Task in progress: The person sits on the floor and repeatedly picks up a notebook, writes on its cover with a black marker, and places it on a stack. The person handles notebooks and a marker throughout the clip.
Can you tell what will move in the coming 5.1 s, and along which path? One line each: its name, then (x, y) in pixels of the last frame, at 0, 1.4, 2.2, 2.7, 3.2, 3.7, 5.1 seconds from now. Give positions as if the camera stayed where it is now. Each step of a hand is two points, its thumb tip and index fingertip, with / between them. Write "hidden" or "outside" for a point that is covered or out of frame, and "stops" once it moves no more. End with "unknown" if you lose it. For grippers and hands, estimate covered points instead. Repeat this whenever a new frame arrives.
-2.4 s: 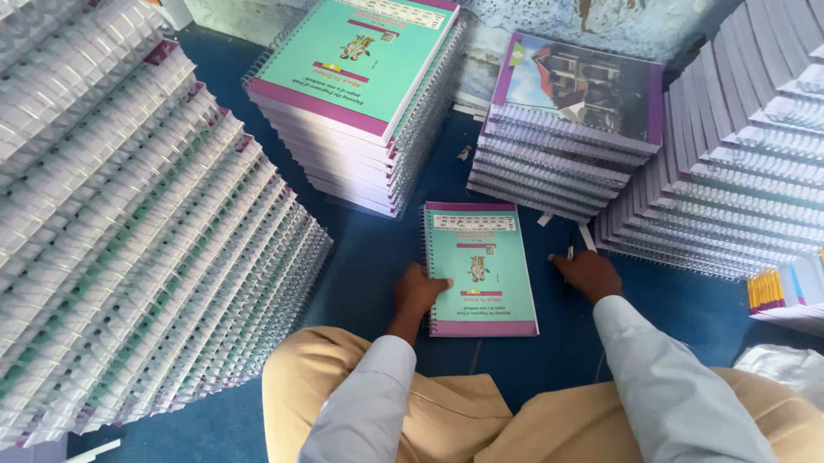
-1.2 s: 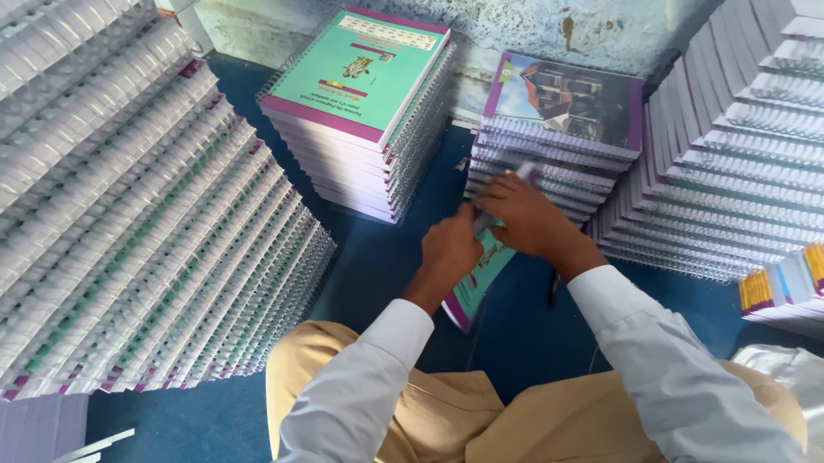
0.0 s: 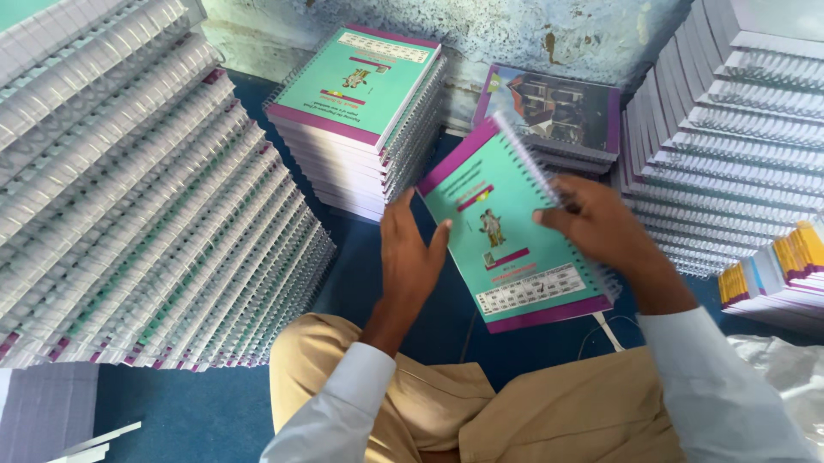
green spiral notebook with cartoon cover: (509, 229) (378, 63) (367, 69) (365, 70) (363, 70) (364, 73) (356, 76)
left hand: (447, 225)/(408, 190) (322, 43)/(318, 34) (315, 54)/(308, 42) (315, 55)/(309, 44) (321, 61)/(307, 50) (323, 51)/(311, 55) (515, 106)/(519, 96)
right hand: (538, 218)/(534, 204) (415, 64)/(421, 74) (400, 82)/(420, 102) (400, 83)/(415, 109) (400, 87)/(416, 108) (401, 109)/(404, 106) (555, 167)/(563, 167)

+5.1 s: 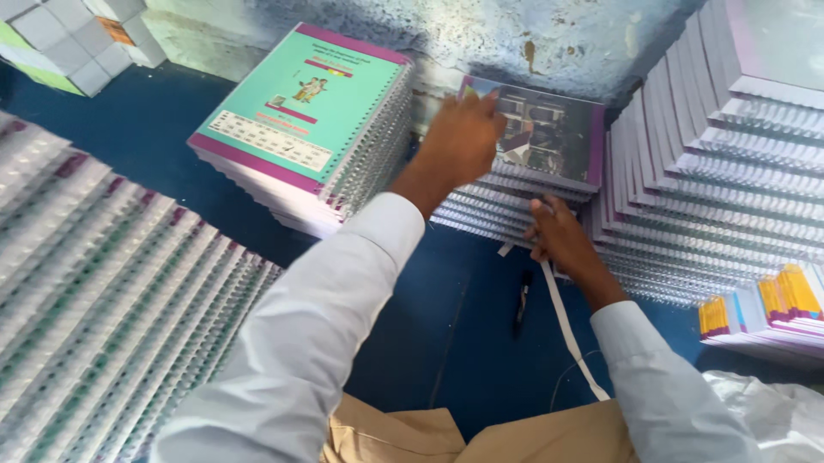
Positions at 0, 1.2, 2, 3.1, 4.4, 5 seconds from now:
light blue spiral notebook with house picture: (530, 131) (518, 140) (491, 238) (441, 307) stops
black marker: (520, 304) (520, 304) (520, 304) (520, 304) (495, 269) (451, 268)
left hand: (487, 137)/(493, 125) (498, 175)/(513, 152) (432, 210)/(422, 201) (404, 307)/(396, 296) stops
right hand: (532, 203)/(542, 196) (518, 242)/(533, 221) (505, 262)/(507, 232) (472, 291)/(483, 265) (489, 263)/(496, 263) (443, 264)/(437, 257)

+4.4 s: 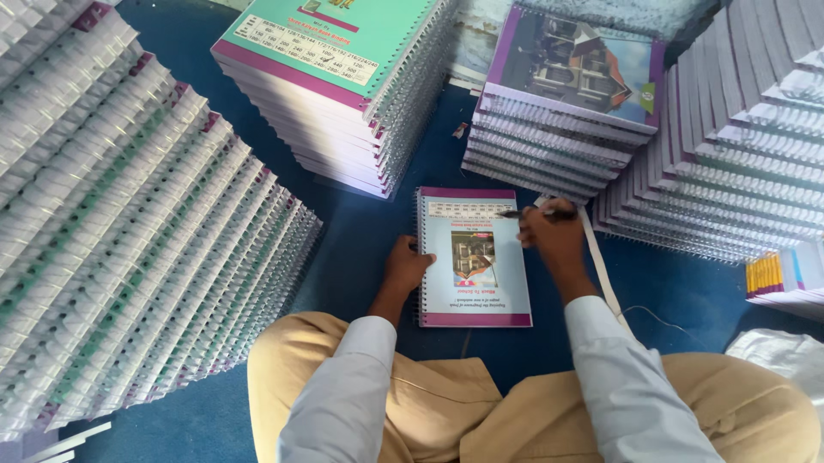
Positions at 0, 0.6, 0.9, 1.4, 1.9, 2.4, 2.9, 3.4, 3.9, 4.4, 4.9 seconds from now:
light blue spiral notebook with house picture: (474, 257) (470, 257) (471, 257) (470, 257) (470, 257) (474, 255) (474, 255) (477, 254) (490, 246) (524, 193) (458, 49)
black marker: (538, 215) (488, 213) (485, 214) (482, 211) (481, 212) (549, 202) (559, 237) (564, 244) stops
left hand: (434, 258)/(416, 241) (435, 258)/(418, 242) (435, 259)/(417, 244) (435, 258)/(418, 242) (435, 257)/(417, 242) (435, 257)/(419, 242) (436, 255)/(421, 236) (439, 260)/(422, 229) (461, 255)/(452, 206) (479, 202)/(478, 133) (386, 18)/outside
right hand: (529, 210)/(536, 211) (477, 211)/(470, 205) (474, 213)/(468, 208) (472, 213)/(465, 207) (473, 212)/(467, 206) (531, 195)/(538, 222) (546, 247)/(567, 249) (522, 241)/(536, 254) (517, 240)/(514, 252) (562, 215)/(543, 212) (532, 99)/(515, 94)

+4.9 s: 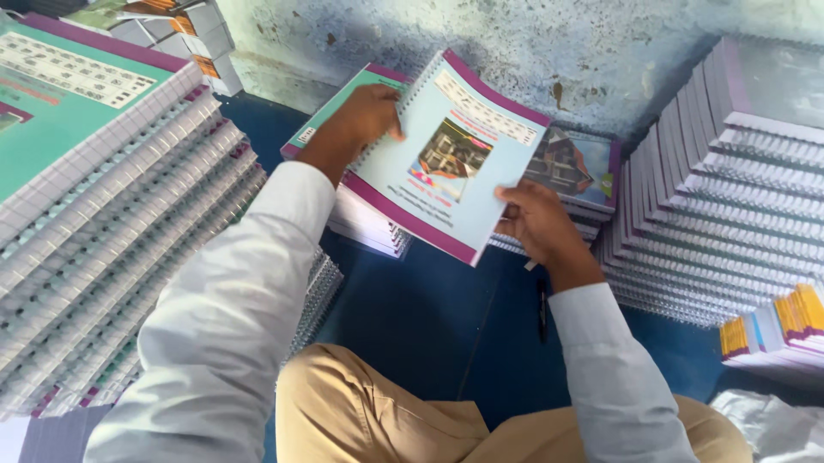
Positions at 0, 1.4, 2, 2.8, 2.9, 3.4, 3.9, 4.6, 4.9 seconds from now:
light blue spiral notebook with house picture: (448, 157) (375, 117) (375, 118) (364, 120) stops
light blue spiral notebook with house picture: (569, 165) (569, 165) (569, 165) (569, 165) (549, 162) (547, 164) (544, 163) (530, 183) (520, 200)
left hand: (400, 134)/(403, 101) (333, 99)/(321, 90) (344, 108)/(319, 84) (486, 170)/(485, 161) (481, 183)/(477, 176) (480, 171)/(477, 183) (483, 166)/(477, 176) (484, 206)/(479, 213) (497, 228)/(483, 231)
right hand: (501, 191)/(491, 186) (406, 139)/(419, 137) (407, 139)/(431, 126) (545, 218)/(561, 205) (557, 221)/(577, 206) (579, 217)/(609, 198) (573, 217)/(602, 196) (555, 232)/(596, 194) (539, 246)/(550, 212)

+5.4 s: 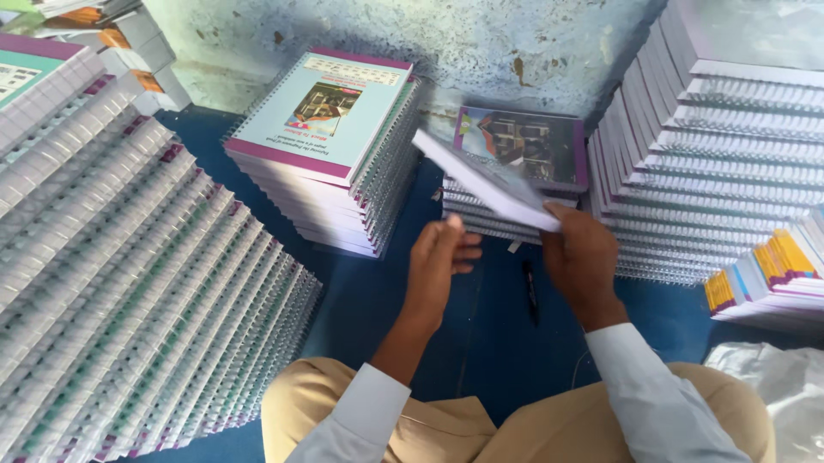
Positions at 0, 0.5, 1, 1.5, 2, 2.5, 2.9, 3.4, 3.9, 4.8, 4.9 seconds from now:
light blue spiral notebook with house picture: (487, 177) (494, 262) (467, 300) (464, 311) stops
black marker: (530, 292) (530, 292) (530, 292) (530, 292) (529, 281) (532, 279) (557, 272) (496, 270) (470, 262) stops
left hand: (457, 224)/(464, 232) (442, 277)/(441, 265) (432, 309)/(423, 309) (432, 320)/(420, 320) stops
right hand: (543, 218)/(546, 205) (532, 269)/(528, 258) (496, 291)/(496, 290) (498, 301)/(513, 310) (528, 301)/(545, 304) (531, 296)/(543, 305) (536, 265)/(540, 268) (483, 266)/(479, 264) (460, 265)/(458, 262) stops

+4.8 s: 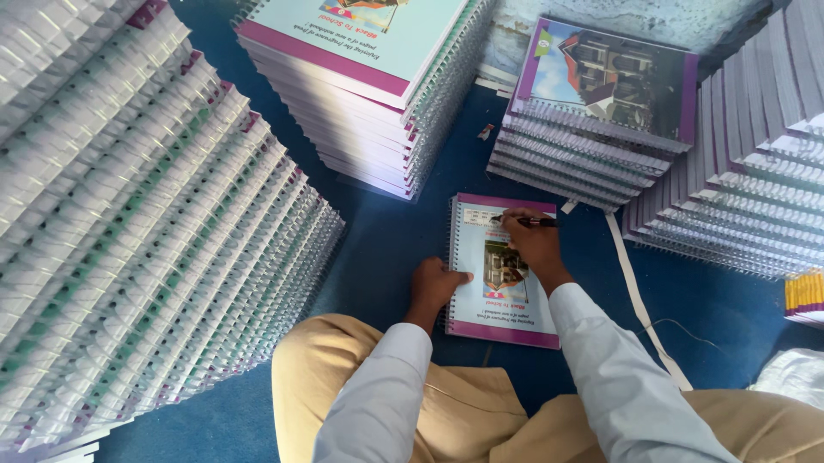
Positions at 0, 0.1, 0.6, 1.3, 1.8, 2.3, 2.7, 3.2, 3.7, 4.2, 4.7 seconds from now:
light blue spiral notebook with house picture: (503, 270) (503, 269) (504, 268) (508, 265) (528, 268) (523, 255) (593, 251) (636, 114) outside outside outside
black marker: (525, 221) (527, 219) (593, 235) (595, 283) (602, 300) stops
left hand: (470, 277)/(452, 276) (469, 278)/(453, 275) (469, 276)/(452, 275) (477, 270)/(461, 262) (512, 248)/(508, 228) (517, 223)/(536, 208) (547, 227)/(556, 146) (533, 205)/(515, 181) outside outside outside
right hand: (505, 219)/(502, 216) (507, 217)/(504, 215) (572, 234)/(593, 264) (584, 268)/(605, 283) (543, 242)/(527, 195) (541, 248)/(537, 199) (600, 232)/(609, 172) (735, 123)/(744, 75) outside outside outside/(452, 9)

